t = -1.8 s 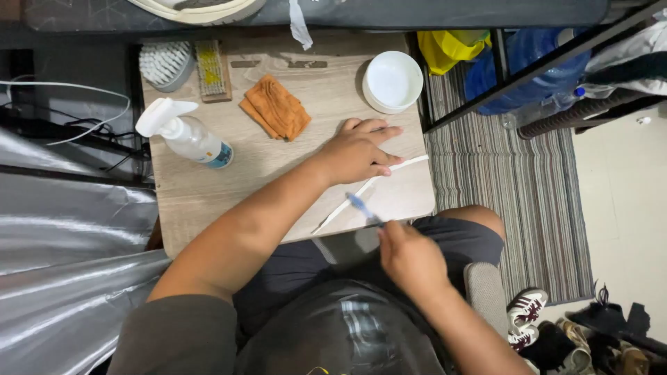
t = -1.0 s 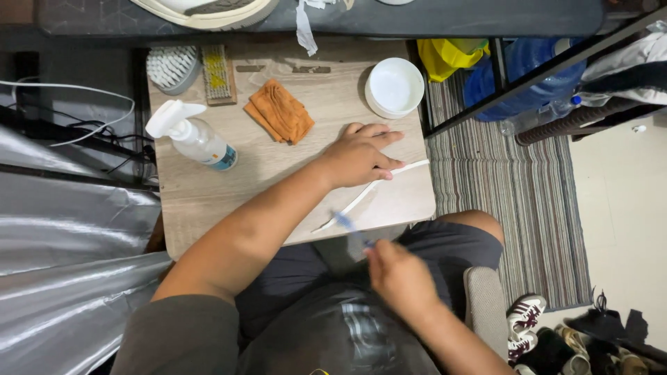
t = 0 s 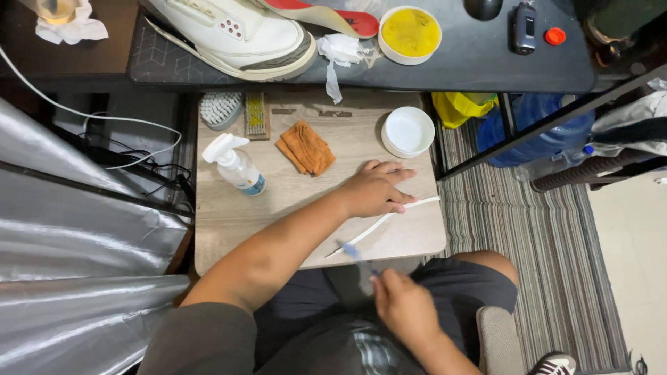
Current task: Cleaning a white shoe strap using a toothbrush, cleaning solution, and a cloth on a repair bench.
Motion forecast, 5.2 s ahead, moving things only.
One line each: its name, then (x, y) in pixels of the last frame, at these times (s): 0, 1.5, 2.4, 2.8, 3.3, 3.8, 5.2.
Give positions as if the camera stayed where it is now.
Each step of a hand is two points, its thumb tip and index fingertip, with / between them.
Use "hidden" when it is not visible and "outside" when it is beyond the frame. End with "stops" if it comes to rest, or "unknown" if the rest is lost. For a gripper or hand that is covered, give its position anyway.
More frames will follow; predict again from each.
blue toothbrush: (364, 264) (357, 268) (365, 259) (387, 244) (391, 239) (397, 243) (351, 267)
right hand: (375, 283)/(388, 289) (369, 286)/(382, 292) (374, 281)/(384, 285) (393, 263)/(405, 268) (398, 257)/(410, 263) (402, 260)/(416, 268) (362, 285)/(376, 291)

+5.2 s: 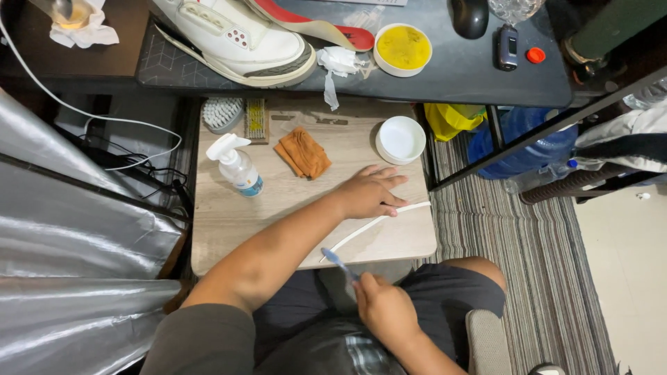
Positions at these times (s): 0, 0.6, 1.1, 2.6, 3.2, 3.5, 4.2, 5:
blue toothbrush: (344, 269) (341, 272) (351, 266) (376, 245) (367, 252) (362, 250) (373, 246) (343, 271)
right hand: (355, 287)/(368, 292) (351, 289)/(364, 295) (360, 284)/(371, 288) (383, 264)/(393, 267) (375, 273)/(385, 274) (373, 270)/(385, 276) (380, 266)/(390, 268) (355, 289)/(366, 294)

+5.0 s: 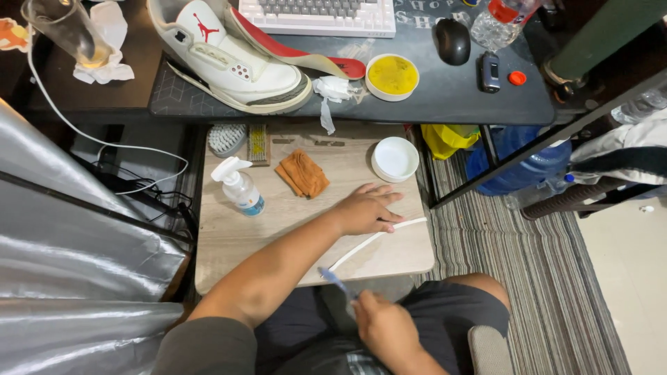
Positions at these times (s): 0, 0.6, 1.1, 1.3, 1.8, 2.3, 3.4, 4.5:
blue toothbrush: (343, 288) (349, 283) (347, 285) (382, 261) (368, 269) (350, 285) (345, 286) (344, 295)
right hand: (355, 306)/(366, 311) (361, 301)/(371, 303) (358, 303)/(369, 306) (390, 279)/(402, 280) (376, 286)/(385, 285) (362, 300)/(374, 305) (354, 303)/(367, 306) (353, 311)/(363, 317)

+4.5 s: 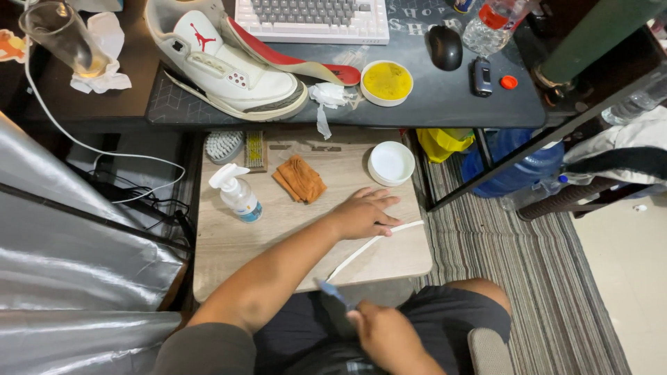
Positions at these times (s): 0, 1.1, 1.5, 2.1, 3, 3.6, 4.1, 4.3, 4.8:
blue toothbrush: (343, 300) (336, 301) (362, 274) (351, 284) (371, 264) (378, 262) (371, 263) (361, 278) (368, 269)
right hand: (352, 316)/(362, 322) (346, 316)/(358, 318) (371, 291)/(383, 291) (358, 300)/(370, 300) (379, 281)/(389, 282) (385, 279)/(395, 284) (379, 282)/(389, 288) (370, 294)/(379, 293) (376, 286)/(383, 287)

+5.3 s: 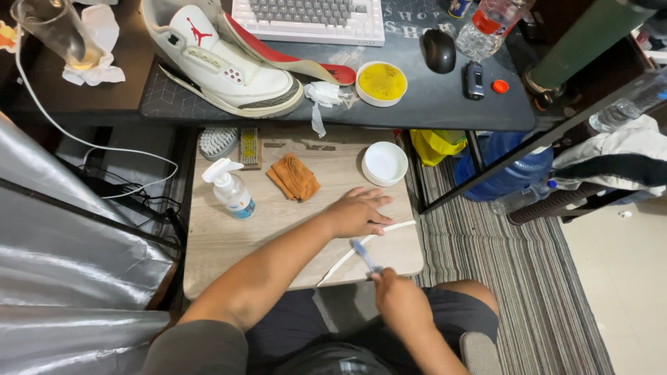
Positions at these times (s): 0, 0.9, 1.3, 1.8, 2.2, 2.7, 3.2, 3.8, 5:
blue toothbrush: (368, 260) (335, 293) (345, 290) (349, 283) (365, 265) (356, 274) (334, 309) (338, 283) (355, 261)
right hand: (375, 278)/(387, 284) (344, 310)/(357, 313) (352, 308)/(365, 310) (357, 301)/(369, 305) (371, 280)/(384, 286) (364, 291)/(375, 290) (342, 324)/(357, 325) (344, 303)/(356, 308) (361, 282)/(373, 288)

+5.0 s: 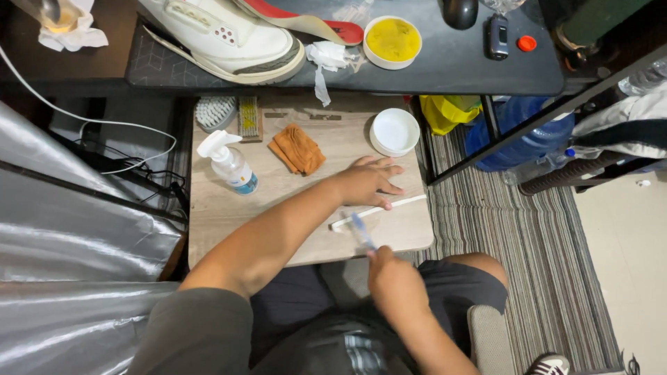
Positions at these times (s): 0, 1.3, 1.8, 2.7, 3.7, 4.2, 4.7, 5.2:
blue toothbrush: (365, 235) (337, 251) (324, 258) (372, 235) (324, 256) (365, 231) (375, 227) (335, 252)
right hand: (371, 257)/(383, 263) (349, 272)/(361, 271) (334, 277)/(347, 275) (378, 254)/(392, 260) (333, 275)/(346, 279) (370, 250)/(381, 253) (381, 246)/(392, 252) (345, 269)/(359, 271)

